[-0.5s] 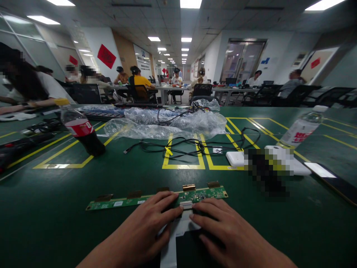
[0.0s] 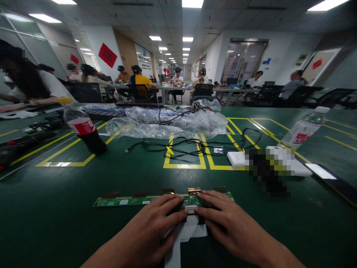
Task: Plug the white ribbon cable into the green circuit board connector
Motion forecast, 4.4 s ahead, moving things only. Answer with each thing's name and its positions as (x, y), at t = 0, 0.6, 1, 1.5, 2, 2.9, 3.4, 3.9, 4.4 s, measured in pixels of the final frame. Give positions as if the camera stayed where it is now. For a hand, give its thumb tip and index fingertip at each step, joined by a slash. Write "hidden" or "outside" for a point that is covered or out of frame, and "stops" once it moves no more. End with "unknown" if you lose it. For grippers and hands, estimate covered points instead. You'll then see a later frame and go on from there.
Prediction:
long green circuit board: (164, 199) (164, 200) (165, 197) (166, 197) (167, 196) (164, 194) (97, 189) (93, 172) (85, 170)
white ribbon cable: (180, 234) (180, 234) (179, 232) (179, 231) (178, 230) (175, 227) (122, 204) (97, 195) (91, 195)
left hand: (170, 230)/(192, 214) (171, 229)/(191, 215) (172, 229)/(190, 211) (170, 232)/(190, 212) (170, 231)/(189, 213) (172, 220)/(184, 204) (136, 183)/(133, 181) (107, 179)/(111, 172) (99, 177)/(103, 168)
right hand: (211, 221)/(192, 210) (213, 225)/(194, 213) (213, 225)/(193, 210) (212, 227)/(193, 210) (213, 229)/(194, 212) (212, 230)/(195, 209) (213, 216)/(201, 203) (214, 214)/(201, 203) (213, 213)/(200, 202)

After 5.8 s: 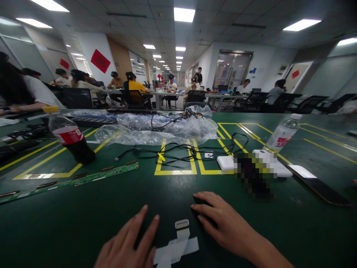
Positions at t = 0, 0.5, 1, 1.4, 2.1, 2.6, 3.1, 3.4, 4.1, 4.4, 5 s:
long green circuit board: (68, 183) (68, 183) (77, 187) (146, 200) (162, 199) (161, 200) (161, 199) (160, 200) (161, 197) stops
white ribbon cable: (171, 252) (172, 250) (172, 250) (172, 250) (177, 246) (175, 232) (174, 234) (175, 233) (175, 231) stops
left hand: (138, 240)/(149, 212) (96, 204)/(98, 188) (103, 208)/(104, 189) (155, 229)/(167, 205) (165, 241)/(183, 228) (165, 235)/(185, 215) (166, 231)/(184, 212) (165, 237)/(184, 213) (162, 236)/(183, 213) (164, 235)/(183, 213) (165, 232)/(183, 211)
right hand: (203, 219)/(191, 208) (203, 219)/(191, 207) (203, 219)/(191, 206) (204, 214)/(192, 198) (200, 224)/(186, 211) (202, 227)/(184, 215) (202, 226)/(186, 213) (203, 225)/(186, 211) (208, 225)/(187, 212) (208, 224)/(188, 213) (203, 223)/(186, 209)

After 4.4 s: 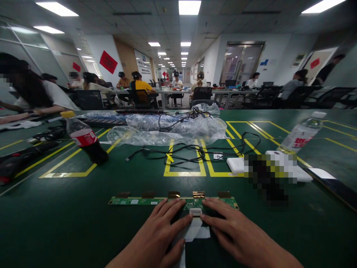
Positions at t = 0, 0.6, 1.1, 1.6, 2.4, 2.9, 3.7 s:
long green circuit board: (173, 202) (172, 201) (172, 201) (173, 201) (173, 202) (123, 198) (90, 189)
white ribbon cable: (187, 235) (185, 234) (186, 233) (186, 232) (183, 235) (125, 228) (85, 215)
left hand: (175, 239)/(194, 218) (176, 236)/(194, 216) (176, 234)/(193, 214) (175, 236)/(193, 215) (178, 235)/(189, 212) (107, 215)/(115, 199) (98, 202)/(108, 189)
right hand: (220, 230)/(199, 217) (214, 228)/(197, 213) (215, 235)/(198, 212) (215, 237)/(199, 212) (215, 235)/(199, 213) (220, 229)/(207, 213) (220, 229)/(208, 214)

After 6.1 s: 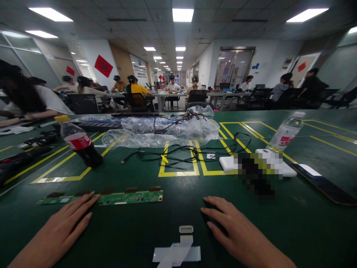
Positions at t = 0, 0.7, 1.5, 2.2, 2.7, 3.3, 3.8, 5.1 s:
long green circuit board: (100, 199) (175, 201) (170, 203) (168, 203) (168, 203) (168, 203) (167, 204) (117, 200)
white ribbon cable: (176, 254) (176, 254) (184, 236) (182, 236) (183, 236) (183, 235) (182, 236) (132, 219)
left hand: (94, 217)/(101, 197) (159, 217)/(175, 204) (173, 239)/(192, 216) (174, 241)/(191, 214) (172, 240)/(190, 218) (173, 236)/(191, 217) (173, 236)/(190, 216) (133, 215)/(140, 196)
right hand: (210, 226)/(200, 212) (209, 225)/(197, 209) (211, 232)/(194, 214) (210, 231)/(194, 216) (210, 232)/(194, 215) (211, 231)/(194, 214) (212, 234)/(195, 217) (212, 214)/(201, 207)

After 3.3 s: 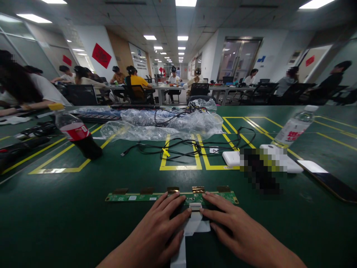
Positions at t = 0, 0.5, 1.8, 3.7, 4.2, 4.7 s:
long green circuit board: (172, 198) (171, 199) (116, 193) (88, 182) stops
white ribbon cable: (186, 229) (184, 230) (133, 212) hidden hidden (178, 242)
left hand: (176, 230)/(194, 212) (175, 230)/(193, 210) (134, 208)/(141, 189) unknown
right hand: (215, 226)/(198, 208) (215, 229)/(199, 211) (217, 209)/(204, 202) stops

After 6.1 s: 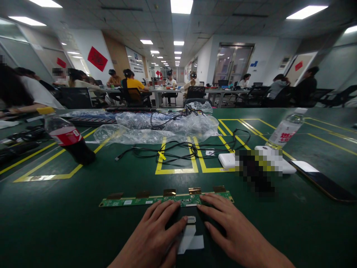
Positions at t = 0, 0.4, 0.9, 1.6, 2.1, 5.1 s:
long green circuit board: (166, 200) (165, 202) (165, 202) (165, 200) (165, 200) (66, 192)
white ribbon cable: (181, 244) (183, 232) (183, 233) (182, 232) (181, 231) (102, 228)
left hand: (169, 237)/(188, 219) (176, 235)/(189, 210) (175, 235)/(190, 214) (177, 241)/(190, 213) (177, 244)/(189, 212) (103, 246)/(112, 219)
right hand: (209, 226)/(196, 208) (211, 229)/(194, 212) (211, 228)/(194, 212) (213, 227)/(195, 212) (212, 227)/(195, 211) (215, 214)/(204, 206)

